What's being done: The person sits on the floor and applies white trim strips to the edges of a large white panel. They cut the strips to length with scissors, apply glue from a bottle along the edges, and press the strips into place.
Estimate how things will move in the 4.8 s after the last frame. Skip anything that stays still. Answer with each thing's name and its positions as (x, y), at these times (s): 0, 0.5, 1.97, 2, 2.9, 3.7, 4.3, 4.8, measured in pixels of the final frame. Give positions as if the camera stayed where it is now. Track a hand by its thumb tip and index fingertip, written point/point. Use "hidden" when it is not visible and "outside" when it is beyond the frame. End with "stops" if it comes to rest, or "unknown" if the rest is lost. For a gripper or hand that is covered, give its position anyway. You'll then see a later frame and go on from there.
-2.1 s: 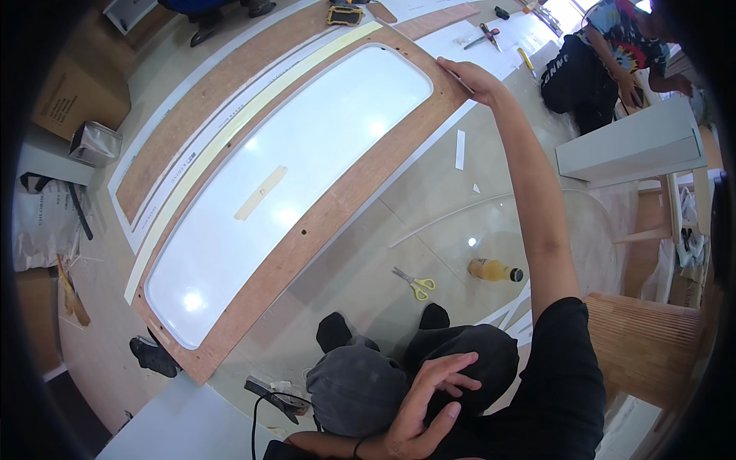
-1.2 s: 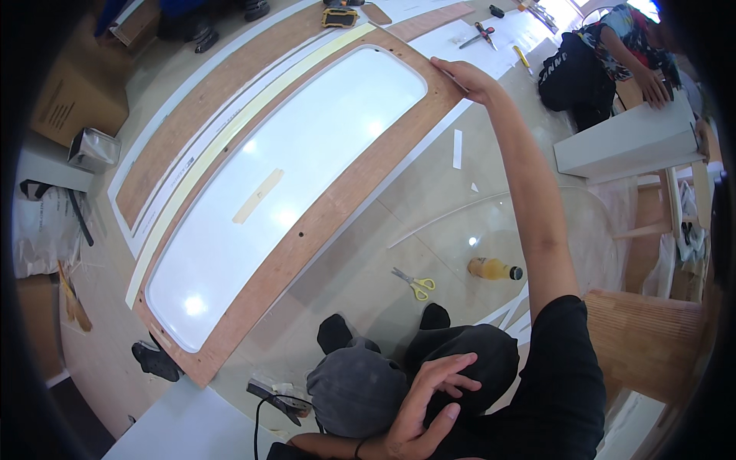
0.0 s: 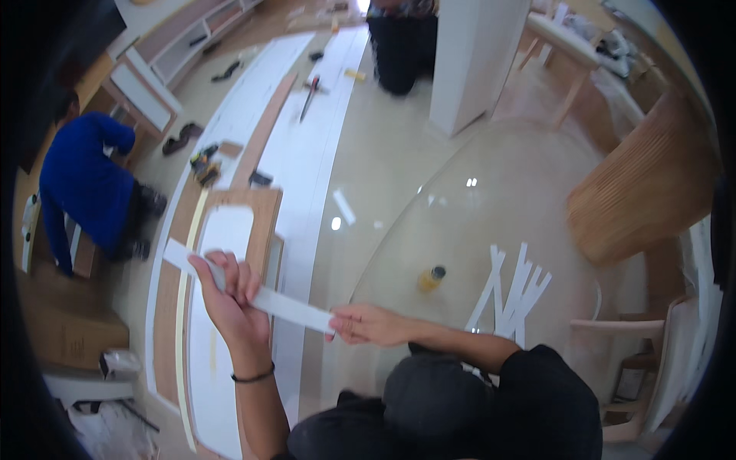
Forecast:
white trim strip: (255, 293) (316, 301) (342, 359) (335, 356) (315, 288) (323, 277) stops
white trim strip: (506, 293) (506, 293) (506, 293) (506, 293) (495, 303) (343, 264) (310, 300) (301, 291)
left hand: (187, 253)/(217, 263) (142, 273)/(147, 250) (333, 353)/(349, 365) (330, 347)/(347, 359) (287, 263)/(318, 257) (290, 255)/(320, 240) (283, 262)/(316, 249) (277, 264)/(312, 249)
right hand: (328, 320)/(325, 340) (369, 328)/(365, 348) (362, 332)/(362, 335) (372, 332)/(371, 333) (492, 311)/(504, 298) (386, 309)/(381, 276) (363, 324)/(352, 298) (366, 321)/(354, 296)

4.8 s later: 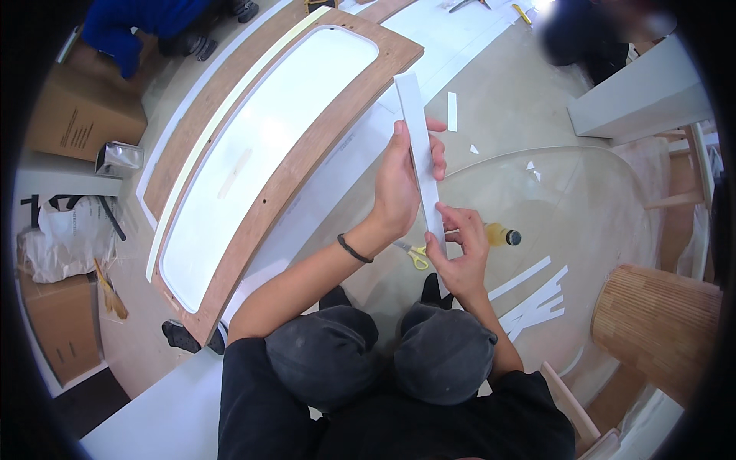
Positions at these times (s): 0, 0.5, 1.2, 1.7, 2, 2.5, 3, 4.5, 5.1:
white trim strip: (420, 167) (432, 167) (415, 167) (418, 171) (420, 170) (371, 164) (438, 180) (427, 230) (414, 240)
white trim strip: (423, 167) (438, 166) (424, 167) (436, 194) (428, 180) (428, 164) (492, 180) (487, 176) (476, 182)
yellow-handled scissors: (414, 253) (414, 253) (414, 253) (414, 253) (414, 253) (414, 253) (414, 253) (532, 179) (529, 178)
left hand: (394, 118)/(441, 129) (437, 116)/(418, 73) (415, 103)/(390, 71) (401, 105)/(433, 114) (377, 88)/(415, 92) (247, 41)/(221, 22) (422, 208)/(411, 215) (473, 170)/(465, 207) (473, 168)/(465, 207)
right hand: (430, 237)/(438, 205) (442, 236)/(442, 206) (440, 232)/(436, 202) (439, 213)/(420, 207) (432, 214)/(416, 209) (431, 224)/(427, 217) (474, 207)/(481, 200) (483, 176)/(491, 155) (485, 171)/(488, 162)

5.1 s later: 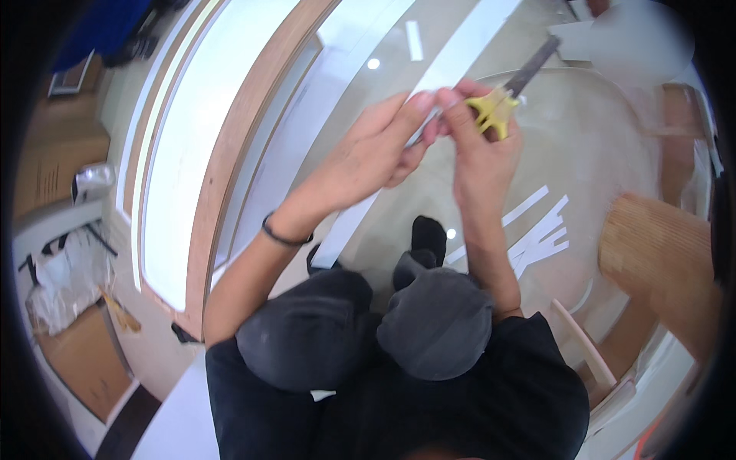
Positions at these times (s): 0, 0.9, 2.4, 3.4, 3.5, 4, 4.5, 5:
white trim strip: (370, 190) (396, 133) (453, 173) (460, 181) (461, 181) (465, 191) (458, 198) (448, 207)
white trim strip: (423, 103) (428, 103) (476, 164) (483, 173) (471, 180) (472, 192) (464, 197) (449, 206)
yellow-handled scissors: (506, 94) (488, 185) (485, 207) (491, 214) (492, 215) (493, 223) (484, 226) (467, 228)
left hand: (427, 90)/(427, 140) (416, 116)/(395, 162) (463, 172)/(432, 217) (471, 184)/(433, 225) (471, 185)/(433, 226) (474, 198)/(431, 231) (471, 205)/(424, 237) (455, 210)/(418, 242)
right hand: (446, 92)/(451, 82) (461, 192)/(455, 165) (459, 248)/(468, 213) (470, 244)/(479, 225) (471, 244)/(481, 228) (466, 249)/(483, 232) (459, 250)/(483, 238) (440, 250)/(476, 243)

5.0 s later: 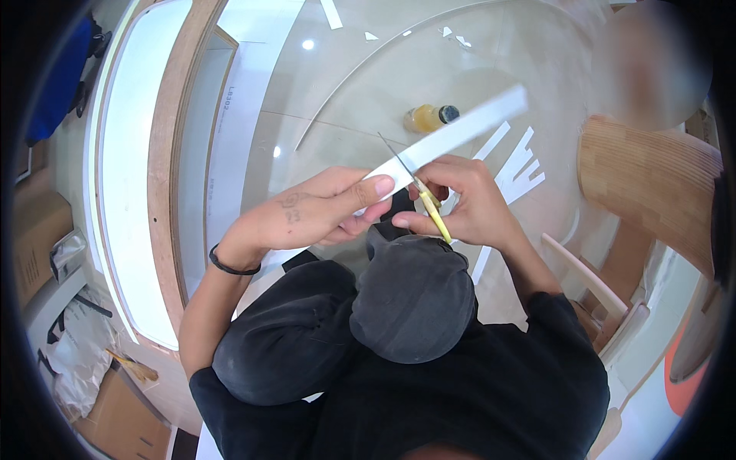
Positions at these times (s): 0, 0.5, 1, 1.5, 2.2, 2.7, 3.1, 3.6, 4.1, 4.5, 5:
white trim strip: (389, 175) (268, 161) (287, 149) (319, 118) (126, 301) (129, 275) (187, 173) (176, 153) (171, 149) (171, 137) (164, 165)
white trim strip: (396, 170) (267, 167) (304, 144) (340, 119) (174, 153) (166, 176) (163, 154) stops
yellow-handled scissors: (421, 190) (380, 170) (359, 157) (354, 162) stops
yellow glue bottle with black cap: (429, 117) (429, 117) (429, 117) (429, 117) (429, 117) (429, 117) (429, 117) (429, 117) (429, 117) (429, 117) (396, 73)
left hand: (396, 177)/(367, 221) (256, 69)/(293, 142) (258, 49)/(321, 64) (251, 31)/(291, 28) (76, 349)/(64, 317) (77, 330)/(67, 301) (150, 230)/(144, 220) (186, 216)/(170, 218) (177, 220)/(166, 219) (174, 223)/(168, 217) (176, 228)/(160, 225)
right hand: (398, 221)/(436, 203) (378, 176)/(387, 155) (366, 163)/(362, 157) (336, 136)/(319, 128) (186, 107)/(184, 108) (146, 160)/(136, 153) (246, 73)/(243, 64) (184, 75)/(181, 66) (272, 124)/(266, 118) (468, 121)/(444, 136) (423, 53)/(411, 51)

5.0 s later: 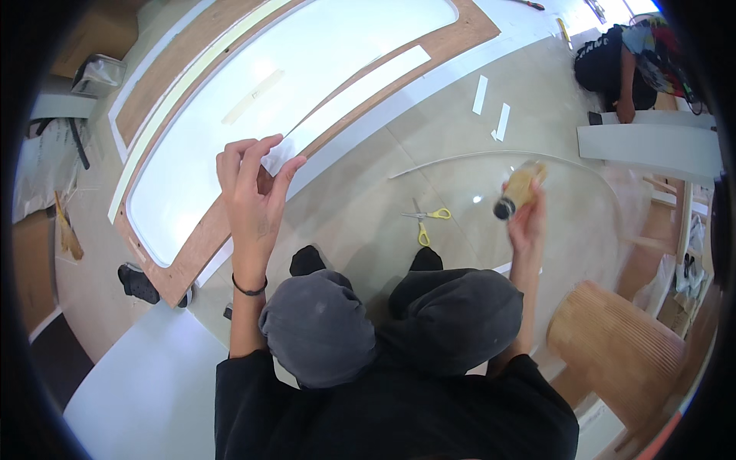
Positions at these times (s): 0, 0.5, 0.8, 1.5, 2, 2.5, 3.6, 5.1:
white trim strip: (343, 101) (342, 110) (337, 114) (332, 122) (339, 117) (335, 122) (341, 123) (322, 129)
yellow glue bottle with black cap: (520, 189) (472, 4) (457, 5) (466, 14) (445, 22) (404, 35) (422, 42) (448, 24)
left hand: (294, 158)/(283, 142) (304, 171)/(297, 155) (306, 171)/(301, 155) (302, 175)/(295, 166) (300, 173)/(292, 164) (300, 174)/(289, 169) (296, 180)/(287, 173) (301, 174)/(291, 167)
right hand: (535, 184)/(523, 174) outside outside outside outside (466, 9)/outside (469, 13)/outside outside

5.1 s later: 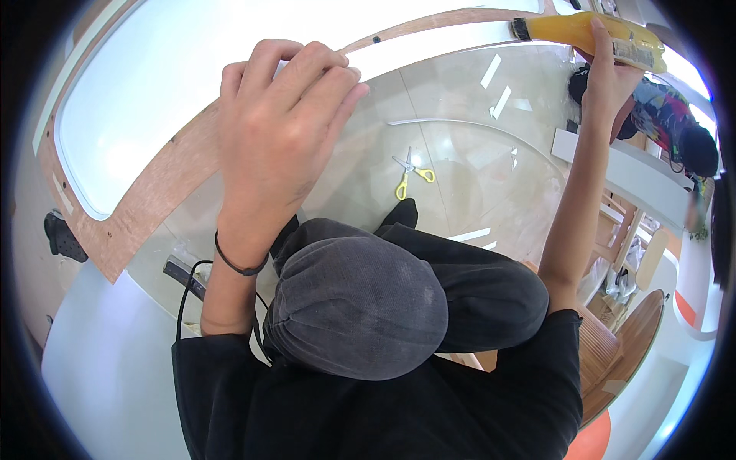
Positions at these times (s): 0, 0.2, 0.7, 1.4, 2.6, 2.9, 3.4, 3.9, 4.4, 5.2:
white trim strip: (416, 47) (411, 49) (420, 47) (421, 48) (400, 54) (406, 52) (410, 51) (404, 51) (404, 51) (394, 55)
yellow glue bottle with black cap: (592, 38) (589, 35) (592, 37) (573, 39) (570, 53) (579, 46) (583, 29) (588, 29) (598, 30) (560, 37)
left hand: (352, 92)/(349, 78) (352, 94)/(350, 78) (352, 92)/(345, 80) (350, 90)/(346, 79) (337, 98)/(338, 88) (339, 100)/(338, 87) (333, 98)/(335, 91) (329, 100)/(336, 89) (333, 100)/(342, 84) (316, 111)/(322, 88)
right hand: (597, 24)/(615, 25) (585, 17)/(622, 18) (585, 19)/(621, 25) (558, 11)/(603, 13) (530, 35)/(591, 25) (561, 28)/(610, 30) (605, 22)/(626, 30) (588, 14)/(615, 20) (589, 13)/(612, 17) (522, 11)/(594, 2)

